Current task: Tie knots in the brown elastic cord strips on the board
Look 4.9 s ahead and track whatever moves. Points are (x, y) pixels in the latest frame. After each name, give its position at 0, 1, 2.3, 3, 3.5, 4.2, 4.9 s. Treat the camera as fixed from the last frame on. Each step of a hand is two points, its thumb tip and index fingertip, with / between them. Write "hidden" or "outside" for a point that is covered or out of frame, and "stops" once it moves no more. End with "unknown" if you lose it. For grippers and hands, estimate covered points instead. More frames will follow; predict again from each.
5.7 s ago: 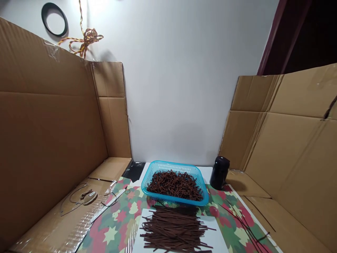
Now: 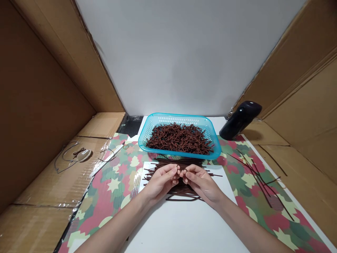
brown elastic cord strip: (180, 171) (182, 172) (178, 173) (180, 175) (182, 177) stops
left hand: (179, 168)/(181, 172) (178, 172)/(179, 172) (174, 167)/(174, 164) (176, 171)/(176, 165) (179, 174)/(179, 172) (179, 175)/(179, 176) (184, 180)/(182, 179)
right hand: (187, 174)/(186, 172) (186, 174)/(187, 171) (181, 178)/(180, 174) (189, 180)/(191, 182) (187, 179)/(186, 180) (187, 179)/(188, 180) (185, 183)/(191, 178)

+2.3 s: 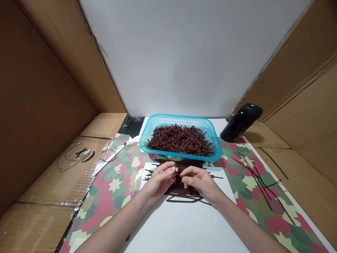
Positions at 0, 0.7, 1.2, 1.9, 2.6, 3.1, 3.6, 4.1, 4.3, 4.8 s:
brown elastic cord strip: (179, 174) (181, 176) (183, 179) (185, 179) (185, 180) (186, 179) (184, 176) (181, 171) (183, 174) (180, 179)
left hand: (175, 169)/(175, 165) (177, 172)/(177, 166) (180, 175)/(180, 173) (180, 177)/(180, 177) (185, 181)/(183, 180) (185, 181)/(184, 181) (180, 176)/(181, 178) (177, 172)/(178, 175) (180, 173)/(180, 177) (179, 179)/(181, 185)
right hand: (182, 179)/(181, 175) (190, 182)/(192, 183) (188, 181)/(187, 181) (188, 180)/(189, 181) (186, 184)/(191, 179) (186, 181)/(193, 178) (187, 173)/(187, 171) (186, 173)/(187, 171) (185, 175)/(187, 172) (182, 180)/(188, 177)

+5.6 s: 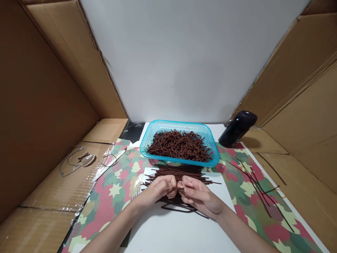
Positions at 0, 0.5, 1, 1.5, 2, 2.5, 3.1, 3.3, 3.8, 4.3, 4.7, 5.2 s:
brown elastic cord strip: (177, 187) (178, 183) (178, 184) (179, 180) (179, 180) (178, 182) (179, 185) (182, 204) hidden hidden hidden hidden
left hand: (174, 186)/(170, 189) (182, 187)/(178, 184) (182, 190)/(175, 185) (181, 183)/(177, 181) (182, 183)/(181, 184) (182, 186)/(177, 188) (178, 180)/(178, 185) (172, 172)/(173, 177) (174, 175)/(173, 180) (172, 178)/(171, 181) (172, 182)/(173, 183) (169, 185)/(168, 188)
right hand: (186, 189)/(192, 188) (184, 182)/(190, 183) (184, 186)/(190, 185) (185, 182)/(187, 180) (184, 178)/(182, 177) (182, 181)/(180, 184) (183, 180)/(182, 184) (185, 191)/(185, 189) (186, 175)/(184, 176) (185, 181)/(182, 183) (184, 179)/(180, 181) (184, 191)/(184, 190)

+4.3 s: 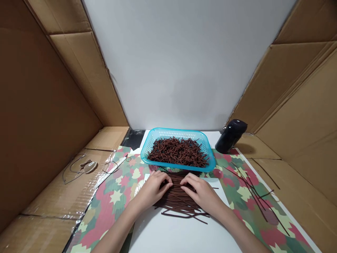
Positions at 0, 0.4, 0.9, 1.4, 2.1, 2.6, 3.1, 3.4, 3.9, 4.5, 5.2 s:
brown elastic cord strip: hidden (176, 185) (175, 190) (179, 185) (184, 193) (186, 199) (175, 189) (177, 189) (178, 188) (180, 190) (181, 190)
left hand: (172, 184)/(172, 186) (172, 187)/(173, 188) (169, 189)/(168, 192) (168, 186)/(168, 187) (174, 203)/(179, 200) (177, 206)/(180, 208) (168, 187)/(175, 187) (174, 187)/(177, 190) (176, 190)/(176, 186) (179, 192)/(179, 189) (179, 193)/(182, 192)
right hand: (184, 186)/(181, 188) (183, 184)/(179, 186) (183, 195)/(183, 194) (196, 188)/(192, 182) (200, 185)/(198, 180) (197, 191)/(195, 185) (188, 192)/(189, 190) (185, 192)/(184, 190) (184, 193)/(182, 190) (182, 195)/(184, 192) (182, 193)/(186, 193)

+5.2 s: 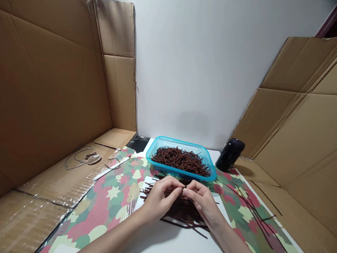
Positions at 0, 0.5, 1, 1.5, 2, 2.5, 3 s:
brown elastic cord strip: (184, 187) (183, 189) (183, 190) (179, 181) (174, 175) (174, 176) (180, 188)
left hand: (182, 188)/(185, 190) (180, 188)/(183, 192) (179, 193)/(187, 193) (173, 182)/(168, 185) (170, 176)/(161, 184) (169, 178)/(165, 188) (178, 186)/(172, 189)
right hand: (185, 190)/(188, 193) (186, 187)/(185, 187) (186, 186)/(187, 185) (189, 185)/(185, 179) (182, 194)/(179, 176) (181, 195)/(178, 178) (184, 190)/(184, 183)

